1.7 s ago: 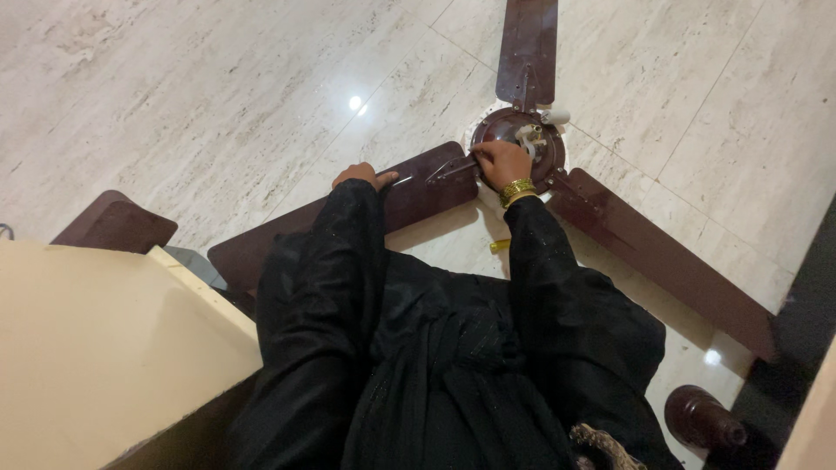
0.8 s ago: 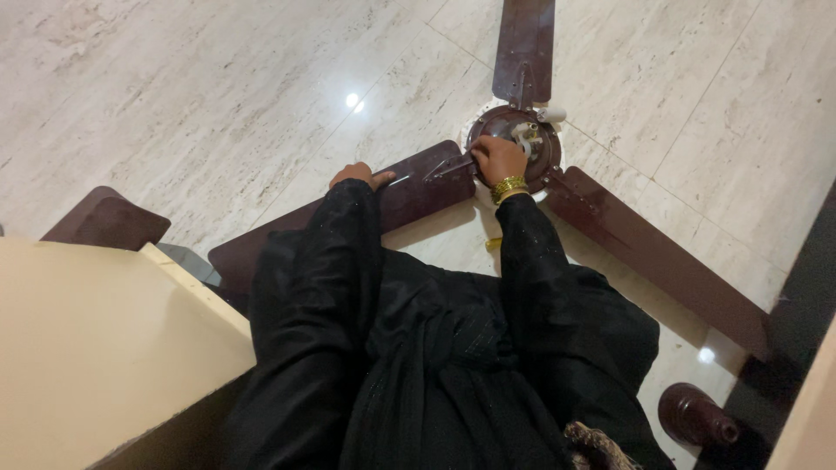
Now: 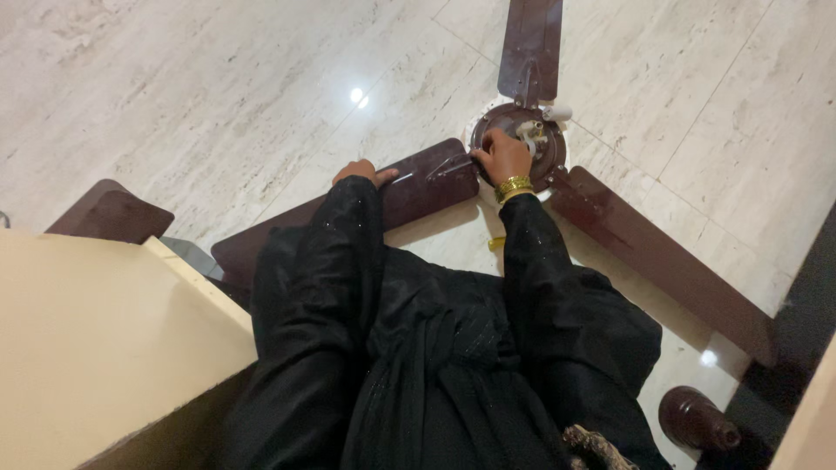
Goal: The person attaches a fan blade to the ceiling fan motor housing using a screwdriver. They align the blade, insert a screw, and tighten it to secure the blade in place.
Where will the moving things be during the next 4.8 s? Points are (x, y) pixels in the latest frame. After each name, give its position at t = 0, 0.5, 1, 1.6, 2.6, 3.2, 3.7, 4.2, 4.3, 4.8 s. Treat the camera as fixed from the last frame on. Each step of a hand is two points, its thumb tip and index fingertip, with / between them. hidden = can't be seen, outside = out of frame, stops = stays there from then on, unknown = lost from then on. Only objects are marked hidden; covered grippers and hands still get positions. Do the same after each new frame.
right hand: (473, 152)/(486, 143) (476, 156)/(472, 149) (467, 149)/(479, 153) (472, 152)/(478, 151) (467, 148)/(479, 150) (473, 149)/(481, 146) (472, 153)/(481, 147) (488, 141)/(494, 133) (489, 140)/(494, 133) (483, 146)/(488, 140)

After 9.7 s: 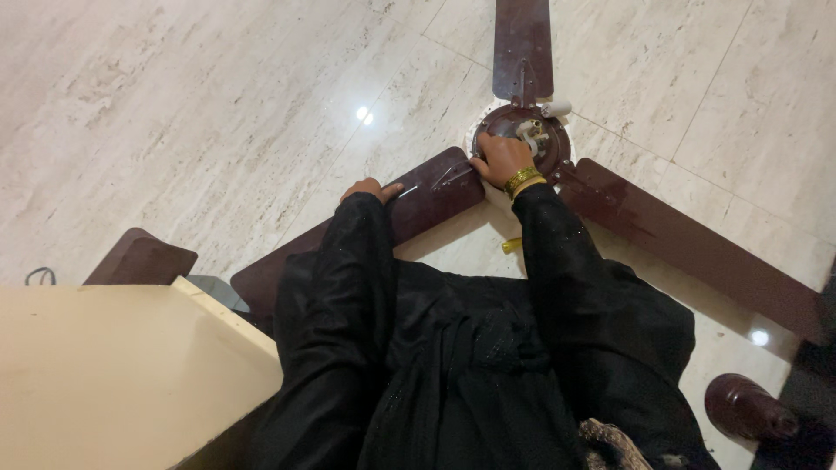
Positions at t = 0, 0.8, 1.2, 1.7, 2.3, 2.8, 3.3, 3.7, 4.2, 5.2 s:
right hand: (472, 158)/(485, 151) (477, 155)/(483, 150) (475, 153)/(481, 148) (468, 153)/(482, 151) (469, 150)/(480, 152) (476, 155)/(482, 150) (474, 152)/(483, 147) (477, 154)/(482, 150) (472, 151)/(482, 151) (507, 168)/(504, 161)

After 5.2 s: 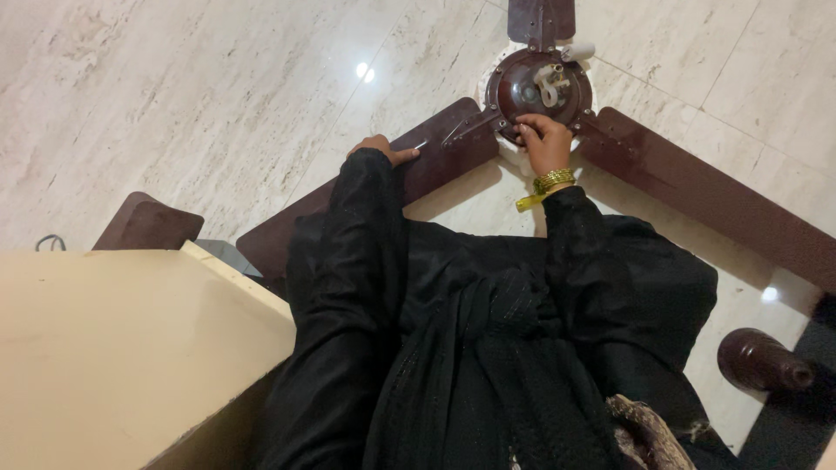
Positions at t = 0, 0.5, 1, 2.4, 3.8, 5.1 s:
right hand: (523, 126)/(520, 119) (511, 119)/(513, 114) (502, 126)/(503, 122) (493, 122)/(508, 125) (495, 129)/(501, 122) (497, 125)/(500, 120)

